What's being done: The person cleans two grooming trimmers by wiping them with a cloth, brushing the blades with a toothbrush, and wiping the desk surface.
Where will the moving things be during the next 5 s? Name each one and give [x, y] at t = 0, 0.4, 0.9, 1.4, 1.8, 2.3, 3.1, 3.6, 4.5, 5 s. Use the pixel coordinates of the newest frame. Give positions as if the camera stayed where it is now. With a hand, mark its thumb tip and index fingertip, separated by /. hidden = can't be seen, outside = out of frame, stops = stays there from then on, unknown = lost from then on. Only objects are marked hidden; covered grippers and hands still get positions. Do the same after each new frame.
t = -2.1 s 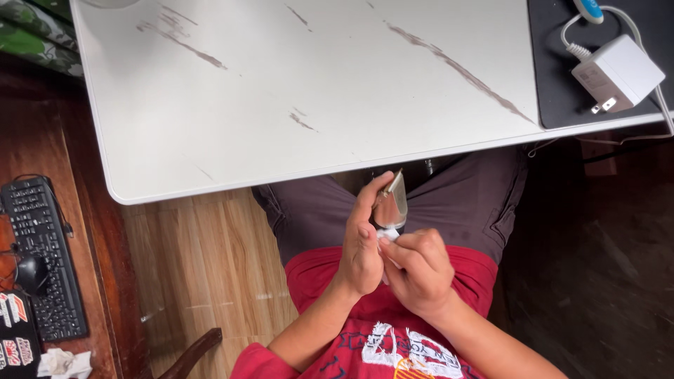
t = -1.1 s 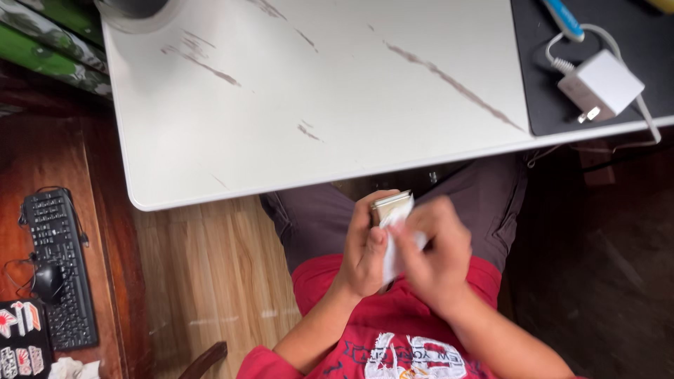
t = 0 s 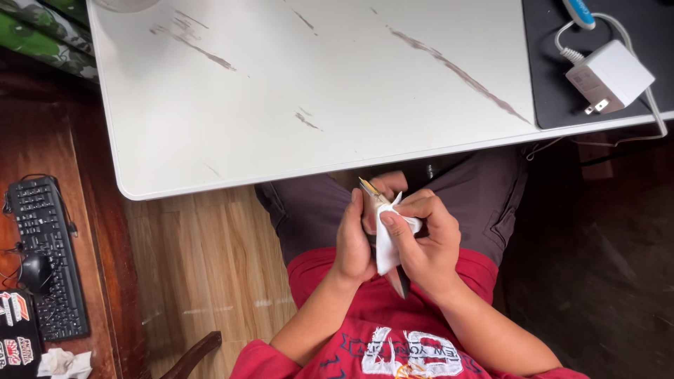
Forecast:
gold and black hair clipper: [383, 234] [385, 240] [384, 224] [385, 230] [390, 234] [398, 253] [389, 247] [365, 182] outside outside
white wipe cloth: [389, 237] [404, 239] [395, 222] [410, 227] [406, 234] [398, 204] [395, 219] [391, 249] [470, 173] [488, 195]
left hand: [355, 191]/[389, 192] [343, 189]/[376, 189] [374, 218]/[362, 188] [364, 229]/[357, 193] [365, 224]/[368, 192] [370, 220]/[397, 198] [352, 201]/[384, 200] [287, 140]/[348, 125] outside outside
right hand: [391, 217]/[403, 218] [427, 238]/[420, 225] [394, 229]/[402, 220] [400, 226]/[408, 224] [391, 232]/[405, 229] [398, 222]/[404, 213] [388, 241]/[400, 234] [402, 246]/[409, 241] [493, 179]/[497, 169] [511, 177]/[520, 152]

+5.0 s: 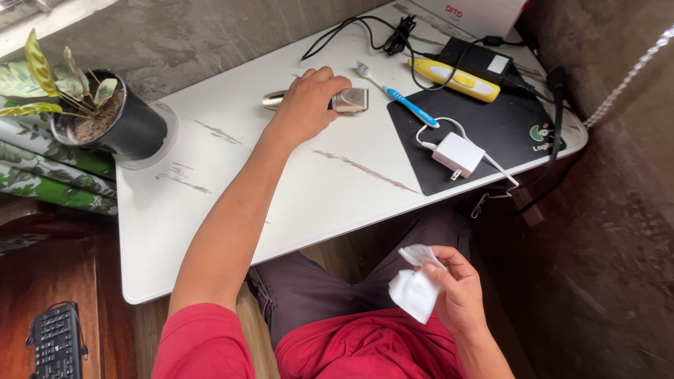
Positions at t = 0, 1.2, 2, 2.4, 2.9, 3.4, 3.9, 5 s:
gold and black hair clipper: [318, 101] [407, 129] [412, 197] stops
white wipe cloth: [417, 286] [516, 142] [570, 228] [429, 315] [386, 311] [381, 332] [371, 340] [391, 316]
yellow and white trimmer: [455, 79] [452, 80] [533, 156] [384, 246] [347, 301] [360, 323] [355, 320] [355, 339]
blue and white toothbrush: [400, 99] [419, 103] [439, 102] [439, 102] hidden hidden hidden hidden
left hand: [332, 114]/[348, 88] [415, 91]/[379, 74] [444, 128]/[416, 126] [379, 240]/[377, 219] [345, 304]/[341, 279] [359, 331]/[362, 305] [355, 330]/[358, 308] [348, 330]/[369, 316]
right hand: [426, 269]/[426, 250] [475, 104]/[503, 83] [551, 186]/[574, 182] [418, 298]/[437, 282] [408, 321]/[398, 315] [385, 336]/[388, 316] [368, 331]/[370, 325] [396, 325]/[407, 301]

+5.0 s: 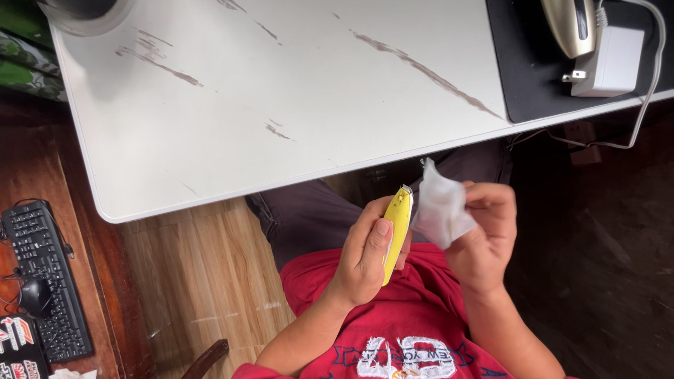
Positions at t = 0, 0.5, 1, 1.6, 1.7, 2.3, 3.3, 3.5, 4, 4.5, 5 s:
white wipe cloth: [441, 208] [414, 219] [419, 217] [418, 212] [414, 212] [413, 209] [445, 216] [442, 217] [408, 223] stops
yellow and white trimmer: [396, 234] [395, 229] [401, 237] [402, 239] [401, 239] [401, 236] [386, 245] [384, 248] [393, 240] stops
left hand: [385, 220]/[409, 204] [388, 225]/[405, 199] [391, 232]/[411, 207] [391, 231]/[413, 206] [391, 232]/[413, 206] [393, 230]/[411, 204] [373, 222]/[410, 197] [370, 220]/[403, 205] [385, 237]/[402, 219] [392, 235]/[407, 215] [388, 234]/[409, 217]
right hand: [447, 219]/[468, 193] [419, 219]/[422, 213] [427, 219]/[426, 214] [424, 223]/[424, 216] [424, 222]/[425, 216] [425, 221]/[423, 215] [470, 212]/[452, 191] [464, 213]/[449, 192] [414, 229]/[418, 222] [419, 232]/[420, 227] [417, 228]/[418, 217]

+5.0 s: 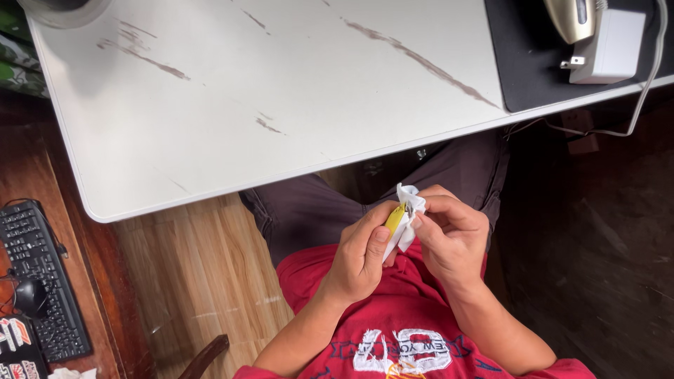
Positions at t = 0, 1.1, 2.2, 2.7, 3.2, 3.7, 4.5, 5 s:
white wipe cloth: [408, 216] [388, 212] [397, 204] [396, 203] [414, 213] [397, 207] [398, 213] [397, 214]
yellow and white trimmer: [393, 228] [378, 230] [385, 228] [386, 234] [378, 248] [380, 221] [385, 225] [384, 225]
left hand: [384, 225]/[404, 207] [364, 222]/[384, 198] [375, 225]/[389, 196] [373, 222]/[396, 197] [354, 223]/[396, 212] [376, 227]/[384, 200] [384, 234]/[388, 205] [385, 231]/[387, 204]
right hand: [413, 218]/[413, 207] [392, 218]/[395, 208] [398, 217]/[403, 214] [396, 215]/[402, 213] [434, 218]/[425, 205] [398, 225]/[400, 209] [399, 225]/[402, 215] [400, 224]/[402, 216]

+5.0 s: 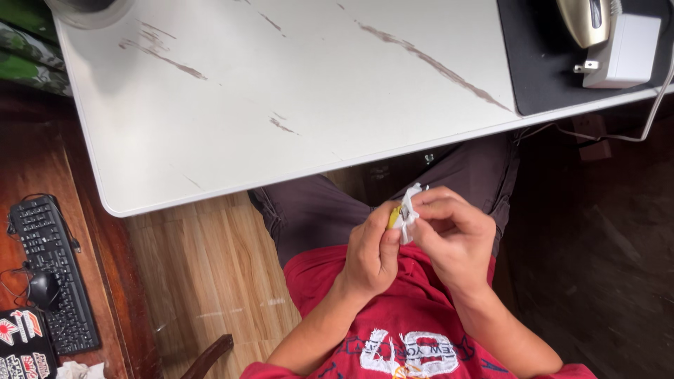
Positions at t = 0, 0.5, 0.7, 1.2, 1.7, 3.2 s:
white wipe cloth: [409, 211] [408, 209] [409, 208] [412, 209] [404, 211] [434, 235]
yellow and white trimmer: [395, 221] [395, 221] [394, 219] [388, 244] [393, 249] [396, 230]
left hand: [396, 227]/[399, 200] [396, 228]/[398, 201] [394, 228]/[396, 203] [370, 213]/[397, 217] [382, 216]/[402, 210] [415, 233]/[404, 206]
right hand: [411, 221]/[413, 212] [410, 219]/[413, 212] [410, 220]/[412, 213] [418, 213]/[419, 202] [410, 224]/[410, 214] [440, 217]/[438, 207]

